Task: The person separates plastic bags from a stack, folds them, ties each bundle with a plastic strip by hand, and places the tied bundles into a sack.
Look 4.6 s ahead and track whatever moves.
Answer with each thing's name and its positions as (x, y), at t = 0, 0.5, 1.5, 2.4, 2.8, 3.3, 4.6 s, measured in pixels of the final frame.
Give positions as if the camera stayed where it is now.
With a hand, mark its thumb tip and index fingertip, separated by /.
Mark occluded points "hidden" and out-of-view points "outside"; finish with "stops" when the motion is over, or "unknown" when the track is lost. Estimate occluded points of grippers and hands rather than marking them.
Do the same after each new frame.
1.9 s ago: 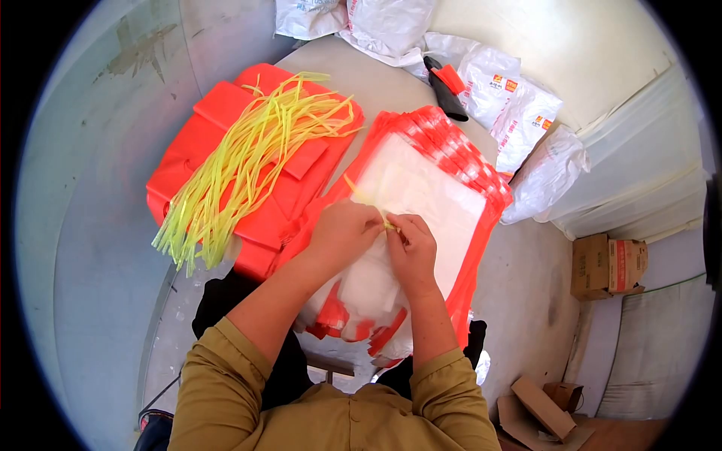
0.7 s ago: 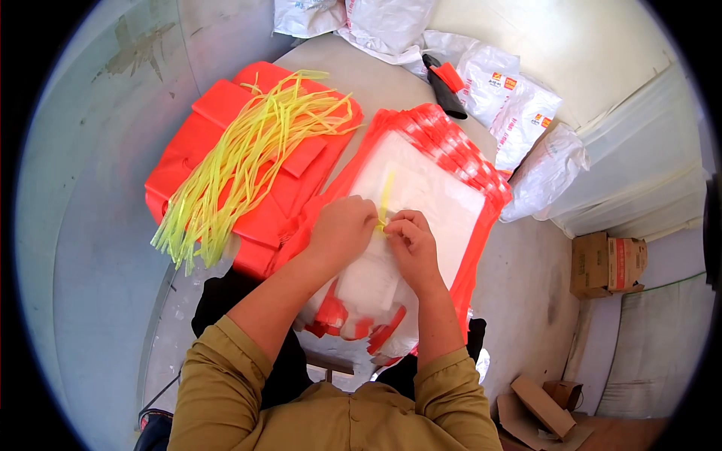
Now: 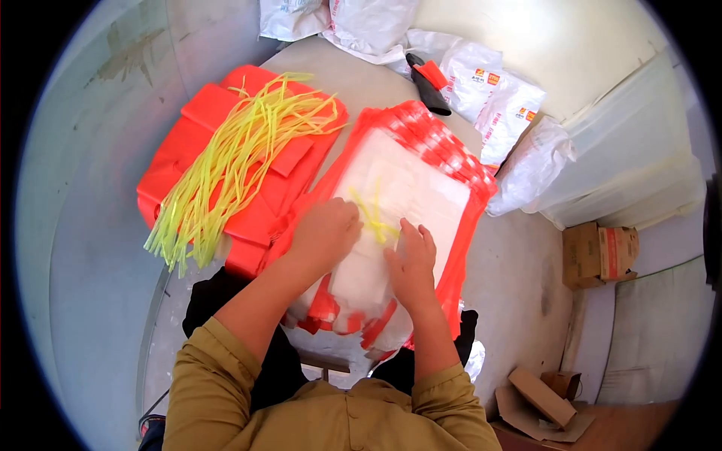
white plastic bag bundle tied with yellow strip: (369, 250) (365, 245) (399, 274) (506, 373) (424, 376) (415, 366) (429, 371)
left hand: (357, 227)/(351, 220) (359, 222)/(370, 225) (403, 261)/(400, 245) (373, 256)/(386, 224) (370, 252)/(385, 223) (370, 252)/(383, 222) (368, 255)/(389, 226)
right hand: (387, 254)/(405, 222) (400, 244)/(428, 209) (401, 300)/(401, 284) (501, 390)/(506, 379) (412, 390)/(414, 387) (392, 378)/(399, 373) (398, 379)/(399, 378)

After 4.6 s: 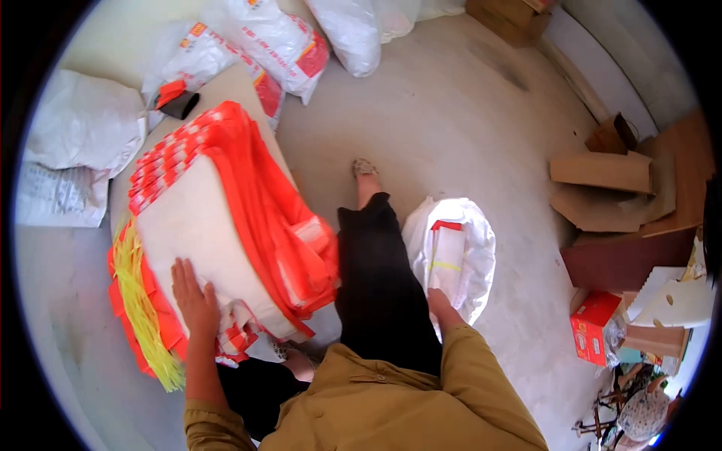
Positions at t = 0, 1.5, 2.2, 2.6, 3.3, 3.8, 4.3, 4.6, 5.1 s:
batch of white plastic bags: (197, 237) (197, 237) (197, 240) (192, 249) (189, 248) stops
left hand: (205, 286)/(186, 260) (181, 297)/(167, 275) (180, 292)/(166, 273) (161, 303)/(161, 293) (172, 321)/(154, 293) (189, 346)/(168, 309) (181, 324)/(173, 295) (178, 304)/(177, 282) (185, 307)/(179, 294)
right hand: (421, 297)/(424, 294) (213, 269)/(194, 243) (221, 311)/(210, 308) (195, 286)/(195, 282) (203, 276)/(202, 273) (224, 312)/(211, 311) (227, 323)/(218, 322) (220, 331)/(204, 325) (213, 329)/(201, 325)

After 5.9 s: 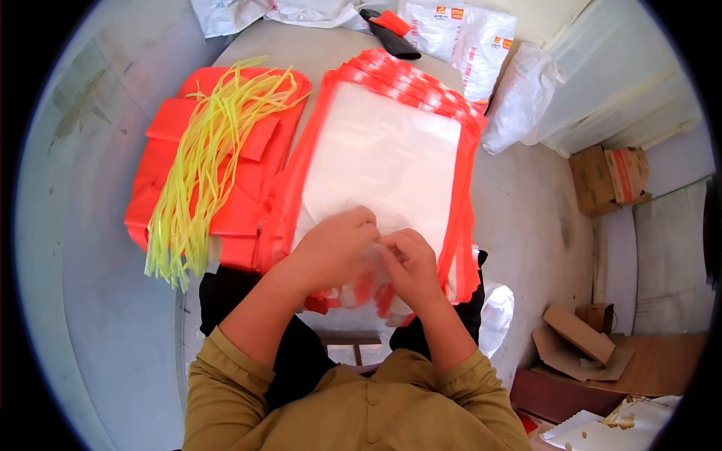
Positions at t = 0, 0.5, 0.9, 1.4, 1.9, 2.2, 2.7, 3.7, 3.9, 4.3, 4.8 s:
left hand: (367, 256)/(373, 241) (364, 239)/(369, 232) (364, 237)/(372, 231) (364, 248)/(368, 242) (361, 252)/(360, 249) (359, 254)/(364, 248) (358, 253)/(362, 249) (362, 258)/(364, 257) (364, 252)/(362, 251) (366, 241)/(365, 237) (354, 248)/(370, 229)
right hand: (382, 252)/(381, 242) (448, 249)/(455, 227) (445, 245)/(454, 222) (426, 305)/(441, 273) (418, 241)/(408, 233) (410, 247)/(400, 233) (403, 235)/(393, 219) (377, 231)/(375, 200) (388, 230)/(385, 209) (385, 264)/(379, 253) (391, 252)/(381, 237)

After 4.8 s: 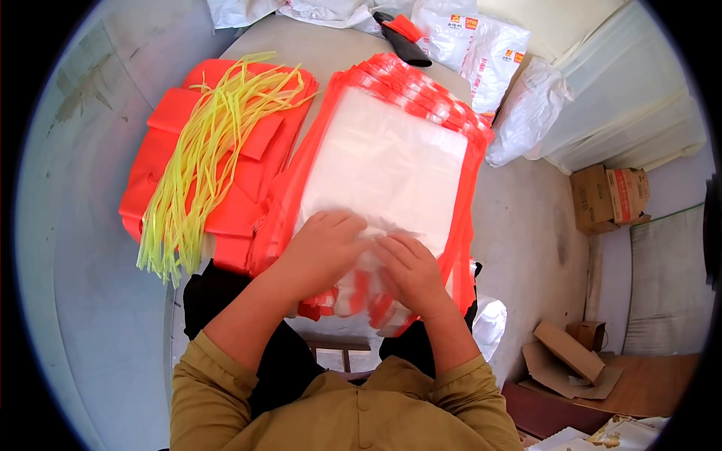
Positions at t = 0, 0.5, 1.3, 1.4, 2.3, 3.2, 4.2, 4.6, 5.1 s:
batch of white plastic bags: (382, 184) (383, 178) (385, 181) (386, 179) (392, 176) (396, 196) (396, 196) (396, 192) (392, 190)
left hand: (351, 257)/(369, 240) (353, 248)/(370, 233) (336, 239)/(329, 215) (336, 230)/(327, 216) (329, 197)/(319, 203) (324, 215)/(342, 196) (344, 185)/(342, 182) (338, 184)/(330, 176) (336, 176)/(317, 155)
right hand: (388, 264)/(380, 248) (388, 258)/(380, 237) (415, 230)/(413, 219) (415, 215)/(413, 207) (433, 238)/(440, 216) (425, 243)/(404, 215) (462, 221)/(470, 201) (459, 207)/(467, 189) (442, 214)/(445, 189)

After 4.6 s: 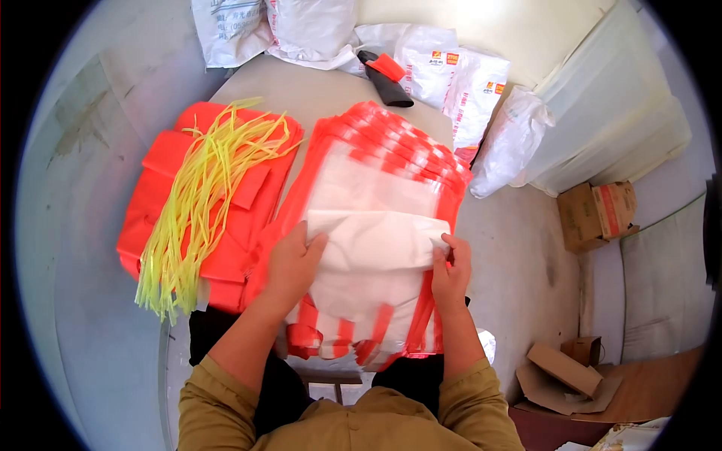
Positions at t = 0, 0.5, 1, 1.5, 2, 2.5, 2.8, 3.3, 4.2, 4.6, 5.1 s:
batch of white plastic bags: (376, 241) (372, 241) (369, 241) (366, 241) (365, 243) (367, 238) (369, 236) (363, 237) (359, 250) (353, 255) (343, 240)
left hand: (321, 236)/(314, 228) (319, 229)/(302, 208) (297, 217)/(296, 200) (288, 237)/(296, 227) (292, 257)/(296, 233) (331, 262)/(344, 239) (333, 257)/(343, 237) (343, 279)/(335, 245) (341, 322)/(351, 261) (346, 312)/(342, 244) (292, 257)/(287, 216)
right hand: (436, 252)/(444, 234) (419, 260)/(422, 238) (355, 274)/(353, 229) (355, 271)/(367, 227) (419, 273)/(429, 243) (412, 269)/(400, 246) (418, 260)/(408, 247) (407, 241)/(414, 214) (382, 274)/(395, 242) (372, 255)/(394, 225) (320, 265)/(311, 241)

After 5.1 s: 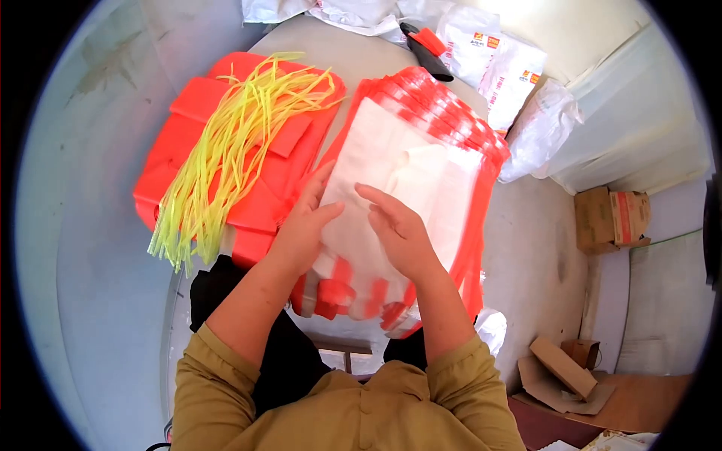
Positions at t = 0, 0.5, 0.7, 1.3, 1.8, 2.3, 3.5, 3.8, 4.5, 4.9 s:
batch of white plastic bags: (395, 192) (390, 189) (384, 189) (375, 186) (376, 187) (372, 188) (384, 194) stops
left hand: (341, 203)/(336, 162) (329, 208)/(329, 168) (329, 206)/(328, 170) (328, 202)/(334, 180) (330, 202)/(333, 181) (331, 202)/(335, 183) (329, 215)/(345, 190) (329, 218)/(346, 195) (362, 193)/(381, 203) (379, 219)/(370, 194)
right hand: (369, 215)/(361, 190) (370, 235)/(364, 217) (402, 187)/(402, 165) (395, 140)/(400, 119) (401, 133)/(402, 127) (401, 127)/(402, 125) (424, 210)/(445, 185) (409, 214)/(432, 177) (401, 221)/(399, 180) (388, 205)/(387, 169)

